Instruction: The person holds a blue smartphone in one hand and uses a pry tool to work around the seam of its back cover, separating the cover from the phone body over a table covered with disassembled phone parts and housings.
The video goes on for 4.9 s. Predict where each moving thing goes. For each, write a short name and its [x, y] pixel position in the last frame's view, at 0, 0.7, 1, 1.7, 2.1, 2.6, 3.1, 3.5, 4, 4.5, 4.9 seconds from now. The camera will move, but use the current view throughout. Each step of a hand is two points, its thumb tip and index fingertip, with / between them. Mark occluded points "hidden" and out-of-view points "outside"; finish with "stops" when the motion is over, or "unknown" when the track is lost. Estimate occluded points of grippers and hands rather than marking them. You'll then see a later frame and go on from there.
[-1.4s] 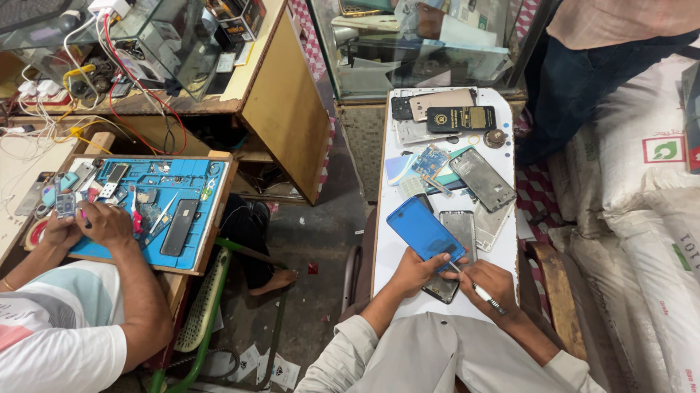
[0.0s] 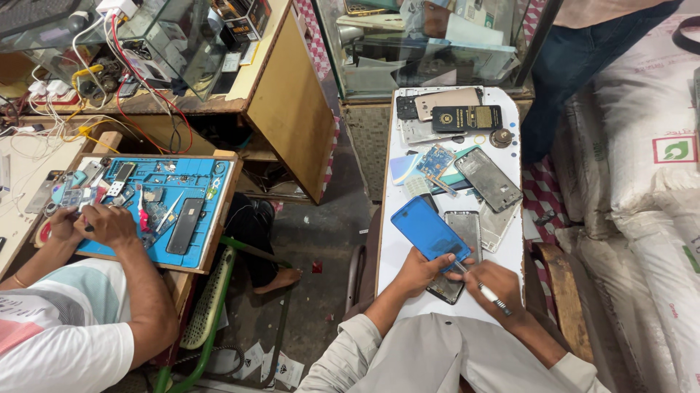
blue smartphone: [430, 234] [428, 235] [429, 233] [431, 235] [432, 233] [431, 232] [431, 232] [429, 231] [419, 236] [364, 265] [370, 273]
white-handled pry tool: [483, 289] [479, 290] [481, 288] [494, 282] [492, 284] [492, 284] [482, 287] [494, 278] [559, 289] [547, 305] [547, 309]
left hand: [454, 256]/[459, 242] [450, 253]/[459, 242] [445, 248]/[457, 241] [448, 247]/[460, 237] [447, 246]/[461, 240] [446, 245]/[461, 244] [443, 243]/[462, 245] [441, 240]/[459, 243] [433, 247]/[439, 258] [375, 269]/[370, 263] [383, 277]/[387, 289]
right hand: [468, 275]/[469, 276] [466, 275]/[469, 276] [466, 273]/[470, 274] [476, 267]/[476, 267] [474, 269]/[475, 269] [474, 268]/[476, 269] [468, 271]/[470, 272] [481, 261]/[480, 263] [545, 268]/[543, 253] [515, 277]/[519, 261] [519, 279]/[520, 274]

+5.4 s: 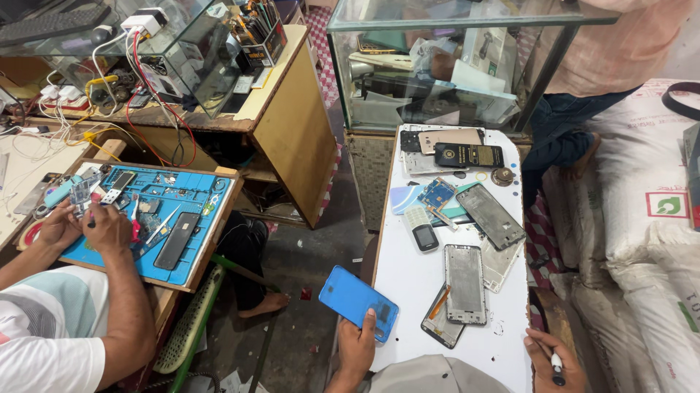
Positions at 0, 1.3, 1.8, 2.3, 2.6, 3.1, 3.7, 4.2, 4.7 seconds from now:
blue smartphone: [359, 303] [358, 297] [358, 296] [356, 288] [357, 288] [364, 293] [357, 306] [352, 308] [358, 301]
white-handled pry tool: [555, 359] [538, 346] [534, 341] [532, 338] [532, 339] [536, 347] [532, 360] [528, 361] [544, 358]
left hand: [370, 310]/[376, 329] [371, 305]/[374, 316] [372, 303]/[375, 318] [370, 296]/[373, 308] [372, 294]/[375, 306] [379, 300]/[381, 314] [373, 311]/[375, 327] [369, 312]/[373, 320] [373, 308]/[377, 332]
right hand: [524, 331]/[525, 325] [520, 331]/[522, 311] [517, 328]/[518, 307] [515, 325]/[515, 305] [515, 324]/[517, 303] [514, 329]/[523, 302] [512, 337]/[516, 314] [509, 340]/[516, 317] [520, 335]/[529, 314]

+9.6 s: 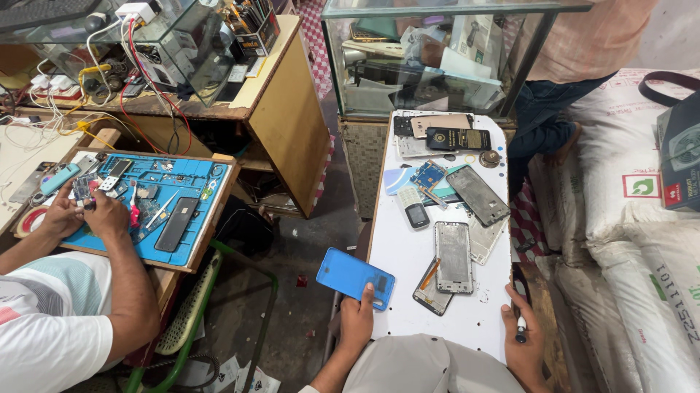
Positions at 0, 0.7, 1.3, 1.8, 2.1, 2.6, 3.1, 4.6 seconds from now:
blue smartphone: [355, 278] [357, 278] [357, 279] [358, 278] [355, 281] [394, 264] [411, 265] [418, 272]
white-handled pry tool: [521, 320] [521, 319] [520, 319] [519, 320] [535, 324] [512, 318] [478, 300] [470, 303]
left hand: [370, 284]/[373, 303] [372, 285]/[374, 295] [371, 284]/[374, 299] [373, 285]/[374, 298] [368, 288]/[369, 297] [397, 270]/[414, 261] [391, 265]/[430, 267] [402, 271]/[428, 270]
right hand: [503, 304]/[505, 285] [504, 305]/[506, 285] [504, 306]/[506, 286] [502, 305]/[506, 284] [519, 307]/[524, 288] [512, 309]/[489, 278] [461, 296]/[462, 283] [456, 300]/[455, 285]

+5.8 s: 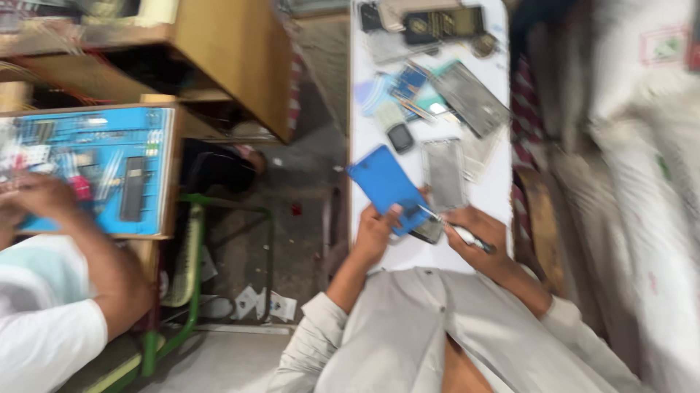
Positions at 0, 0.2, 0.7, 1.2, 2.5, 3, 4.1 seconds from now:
white-handled pry tool: [458, 229] [463, 225] [456, 225] [465, 213] [459, 215] [459, 217] [465, 211]
left hand: [401, 203]/[408, 202] [408, 206]/[418, 194] [410, 197]/[417, 175] [412, 190]/[417, 170] stops
right hand: [447, 227]/[447, 216] [450, 224]/[451, 214] [448, 222]/[448, 211] [453, 211]/[452, 202] stops

